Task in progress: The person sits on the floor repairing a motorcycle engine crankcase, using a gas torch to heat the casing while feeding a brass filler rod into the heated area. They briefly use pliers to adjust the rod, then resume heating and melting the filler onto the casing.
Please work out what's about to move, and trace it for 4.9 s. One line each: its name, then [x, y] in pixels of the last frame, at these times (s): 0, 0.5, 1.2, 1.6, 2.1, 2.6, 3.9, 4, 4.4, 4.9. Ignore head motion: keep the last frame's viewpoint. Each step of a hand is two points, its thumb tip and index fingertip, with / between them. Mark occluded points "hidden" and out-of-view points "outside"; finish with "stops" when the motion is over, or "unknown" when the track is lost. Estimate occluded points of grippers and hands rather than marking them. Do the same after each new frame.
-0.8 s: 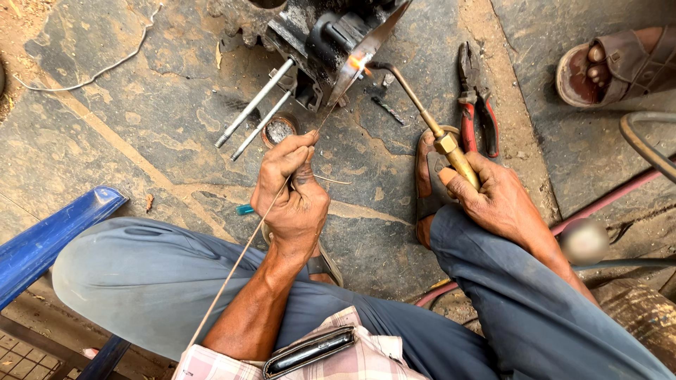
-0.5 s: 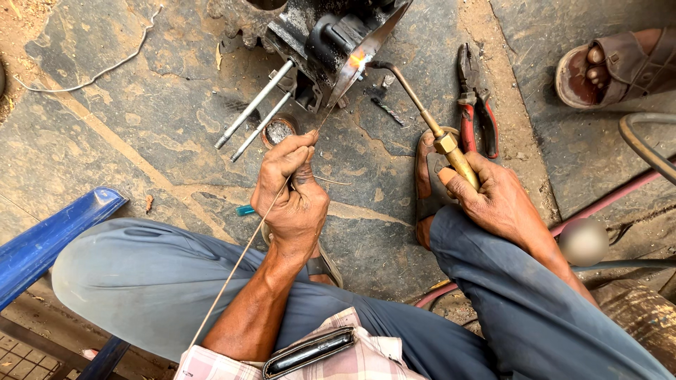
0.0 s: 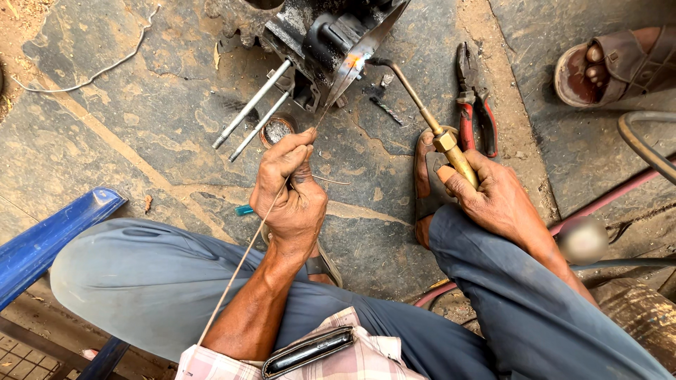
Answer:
brass gas torch: [445, 141] [444, 142] [441, 144] [440, 144] [450, 139] [447, 139] [527, 171] [529, 171] [535, 170] [522, 177]
long thin brass filler rod: [267, 212] [268, 215] [274, 219] [274, 219] [284, 218] [266, 215] [406, 255] [413, 247] [410, 147] [416, 134]
left hand: [310, 150]/[304, 151] [313, 152]/[308, 152] [315, 156]/[307, 156] [316, 157]/[309, 155] [322, 156]/[314, 154] [313, 152]/[301, 151] [404, 223]/[404, 212] [411, 221]/[413, 207] [403, 183]/[413, 169] [468, 225]/[487, 176]
right hand: [444, 176]/[464, 179] [443, 177]/[461, 178] [441, 178]/[458, 177] [441, 177]/[457, 176] [446, 174]/[461, 176] [445, 173]/[458, 173] [497, 223]/[505, 211] [502, 220]/[509, 210] [498, 222]/[509, 207] [492, 218]/[500, 213]

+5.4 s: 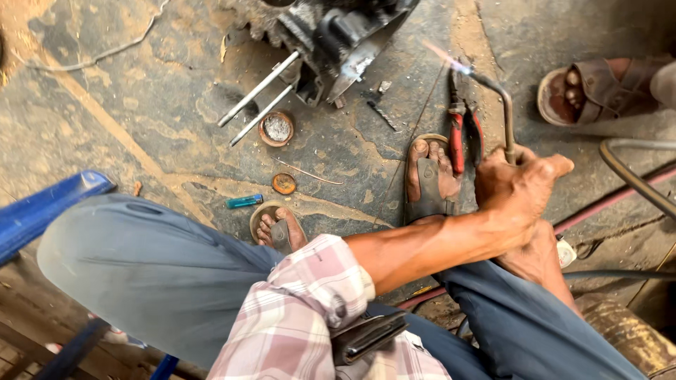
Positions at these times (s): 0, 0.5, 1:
brass gas torch: [513, 174] [525, 198] [540, 225]
left hand: [565, 156]/[539, 168] [548, 181]/[532, 201] [574, 231]/[551, 240]
right hand: [491, 228]/[495, 220] [521, 262]/[522, 261] [528, 290]/[529, 290]

